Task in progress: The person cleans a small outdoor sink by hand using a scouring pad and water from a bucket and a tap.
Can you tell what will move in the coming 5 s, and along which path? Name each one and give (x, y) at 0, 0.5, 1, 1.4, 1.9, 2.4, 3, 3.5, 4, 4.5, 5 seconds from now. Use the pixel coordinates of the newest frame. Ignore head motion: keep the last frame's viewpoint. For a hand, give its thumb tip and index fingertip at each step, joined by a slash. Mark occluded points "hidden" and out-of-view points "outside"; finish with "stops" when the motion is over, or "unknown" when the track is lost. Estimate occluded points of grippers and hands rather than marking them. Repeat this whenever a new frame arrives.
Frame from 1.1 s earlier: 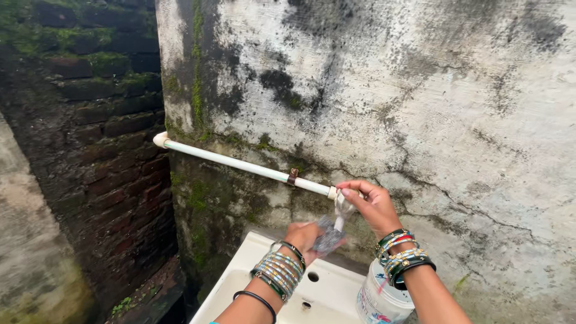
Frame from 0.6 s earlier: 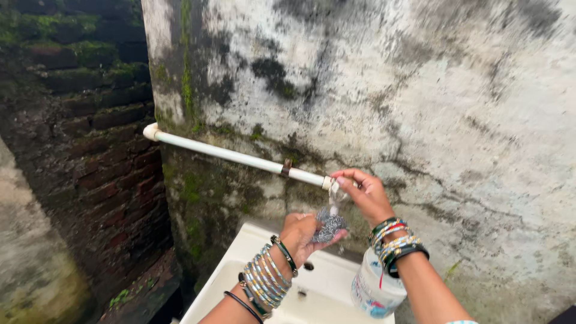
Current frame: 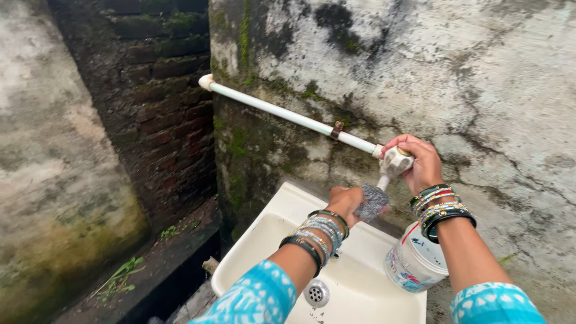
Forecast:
grey steel scouring pad: (371, 202) (374, 198) (377, 212) (371, 207) (376, 197) (372, 203) (353, 212) (320, 213) (299, 185) (337, 245) (340, 239)
left hand: (366, 196)/(370, 194) (366, 196)/(374, 196) (370, 207)/(375, 206) (366, 199)/(373, 198) (365, 197)/(372, 197) (362, 202)/(371, 198) (346, 206)/(360, 203) (321, 204)/(327, 199) (292, 196)/(295, 193) (329, 251)/(337, 236) (332, 251)/(341, 235)
right hand: (403, 146)/(390, 149) (397, 147)/(388, 157) (395, 148)/(398, 160) (396, 147)/(396, 158) (400, 145)/(388, 157) (403, 148)/(388, 156) (402, 152)/(387, 155) (385, 150)/(404, 140) (408, 216)/(409, 208) (350, 261)/(358, 248) (348, 267)/(354, 247)

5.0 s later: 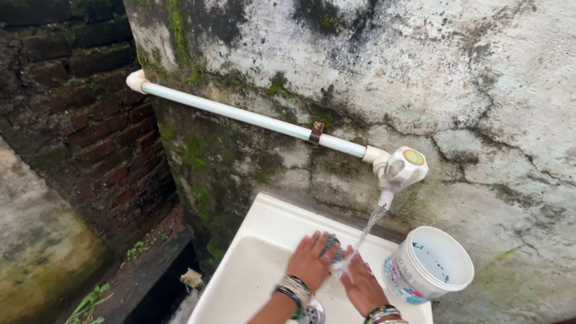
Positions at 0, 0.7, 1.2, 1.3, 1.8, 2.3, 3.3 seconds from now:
grey steel scouring pad: (331, 248) (314, 308) (343, 255) (342, 254) (333, 238) (356, 258) (357, 270)
left hand: (324, 264)/(332, 242) (326, 317)/(325, 307) (353, 264)/(345, 243) (344, 261)/(341, 240) (335, 241)/(330, 231) (351, 235)/(360, 248) (368, 245)/(362, 251)
right hand: (343, 276)/(347, 251) (343, 305)/(346, 284) (350, 291)/(349, 274) (352, 298)/(348, 273) (348, 266)/(348, 240) (420, 160)/(471, 98) (395, 190)/(408, 152)

